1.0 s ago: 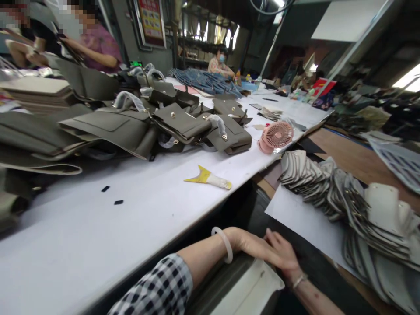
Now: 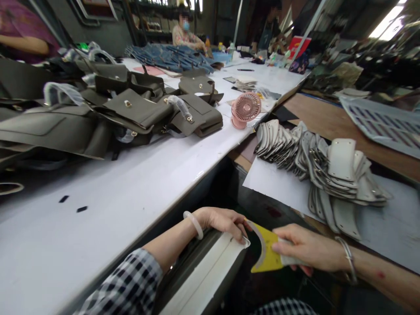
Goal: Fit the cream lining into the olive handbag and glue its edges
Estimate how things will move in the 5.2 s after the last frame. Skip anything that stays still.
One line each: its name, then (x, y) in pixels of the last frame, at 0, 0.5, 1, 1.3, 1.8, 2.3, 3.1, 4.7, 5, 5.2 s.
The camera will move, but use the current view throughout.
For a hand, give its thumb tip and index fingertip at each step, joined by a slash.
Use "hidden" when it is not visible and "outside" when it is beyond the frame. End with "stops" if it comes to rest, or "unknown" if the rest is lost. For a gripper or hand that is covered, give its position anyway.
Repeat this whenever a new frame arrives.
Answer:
olive handbag with cream lining: (205, 273) (207, 268) (208, 267) (208, 266) (211, 262) (211, 260) (204, 273) (218, 269) (220, 266) (222, 270)
yellow notched scraper tool: (272, 250) (264, 252) (261, 254) (259, 255) (255, 257) (254, 256) (237, 258) hidden (220, 214) (222, 215)
left hand: (246, 248)/(254, 235) (246, 247)/(251, 218) (246, 245)/(249, 216) (248, 245)/(249, 215) (246, 244)/(249, 213) (245, 243)/(251, 209) (245, 228)/(245, 207) (230, 226)/(236, 226) stops
right hand: (269, 244)/(276, 252) (260, 248)/(267, 257) (258, 250)/(265, 260) (256, 250)/(262, 262) (254, 251)/(261, 264) (249, 250)/(258, 263) (234, 247)/(237, 274) unknown

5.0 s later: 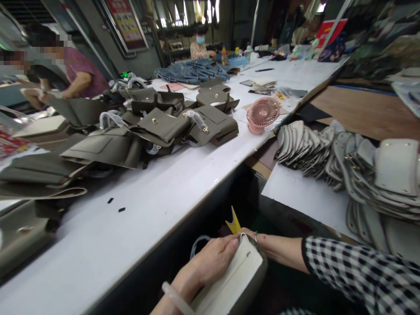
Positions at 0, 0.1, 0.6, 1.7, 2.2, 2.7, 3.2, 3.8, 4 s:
olive handbag with cream lining: (233, 280) (236, 287) (238, 312) (240, 285) (239, 288) (238, 288) outside (222, 293) (222, 290)
yellow notched scraper tool: (234, 225) (235, 227) hidden (251, 228) (253, 228) (257, 237) (268, 254) (248, 220) (244, 222)
left hand: (242, 239)/(252, 240) (242, 240)/(253, 241) (241, 242)/(243, 257) (239, 239)/(242, 241) (238, 240)/(241, 245) (239, 240)/(242, 244) (241, 241)/(246, 243) (241, 241)/(247, 245) (237, 242)/(244, 250)
right hand: (237, 231)/(234, 238) (247, 236)/(239, 243) unknown

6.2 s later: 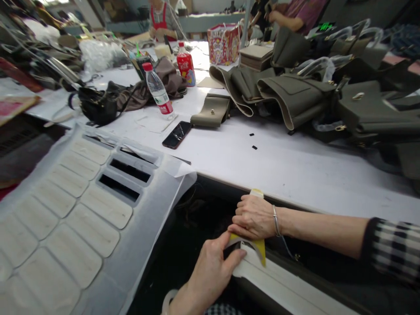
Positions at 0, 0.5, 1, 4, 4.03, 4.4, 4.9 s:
olive handbag with cream lining: (289, 287) (291, 290) (296, 294) (299, 291) (299, 291) (311, 302) (317, 301)
yellow notched scraper tool: (253, 240) (262, 246) (280, 251) (243, 292) (243, 292) (246, 297) (250, 294)
left hand: (243, 250)/(241, 252) (244, 249)/(244, 259) (241, 251)/(254, 239) unknown
right hand: (229, 229)/(244, 226) (235, 233)/(250, 233) (262, 223)/(277, 249) (236, 272)/(218, 282) (237, 273)/(217, 281) (241, 274)/(219, 284) (242, 273)/(221, 289)

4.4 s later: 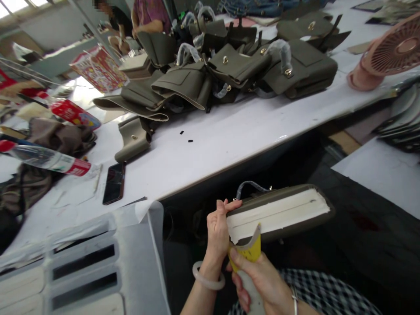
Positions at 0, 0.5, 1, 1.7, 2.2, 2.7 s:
olive handbag with cream lining: (279, 216) (282, 212) (290, 212) (282, 217) stops
yellow notched scraper tool: (247, 257) (250, 251) (262, 256) (271, 136) (261, 132) (264, 133)
left hand: (220, 198)/(242, 202) (223, 197)/(243, 204) (238, 197)/(234, 185) (240, 245)/(223, 213) (233, 247)/(222, 215) (232, 243)/(222, 214)
right hand: (232, 246)/(229, 268) (234, 244)/(233, 270) (249, 250)/(252, 284) (265, 142)/(268, 134) (266, 137)/(266, 126) (313, 170)/(299, 177)

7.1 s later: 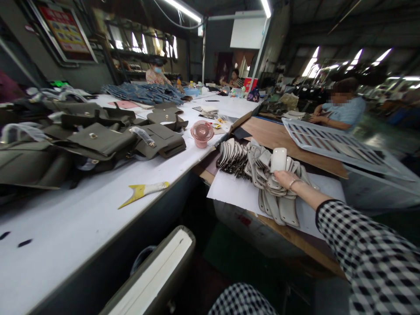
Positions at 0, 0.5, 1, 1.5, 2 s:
olive and cream studded base panel: hidden (283, 153) (232, 136) (45, 212) (100, 186)
olive and cream studded base panel: hidden hidden hidden (63, 243) outside

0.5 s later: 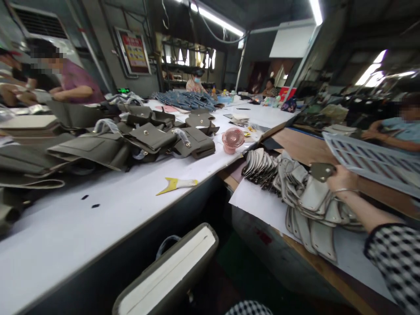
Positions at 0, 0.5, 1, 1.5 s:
olive and cream studded base panel: (323, 171) (266, 146) (119, 185) (156, 173)
olive and cream studded base panel: hidden hidden (125, 211) (78, 214)
left hand: (239, 125)/(238, 130) (148, 189)/(144, 188) (113, 202)/(126, 202) (44, 232)/outside
right hand: (325, 170)/(328, 170) (266, 140)/(263, 138) (131, 189)/(127, 192) (163, 168)/(173, 165)

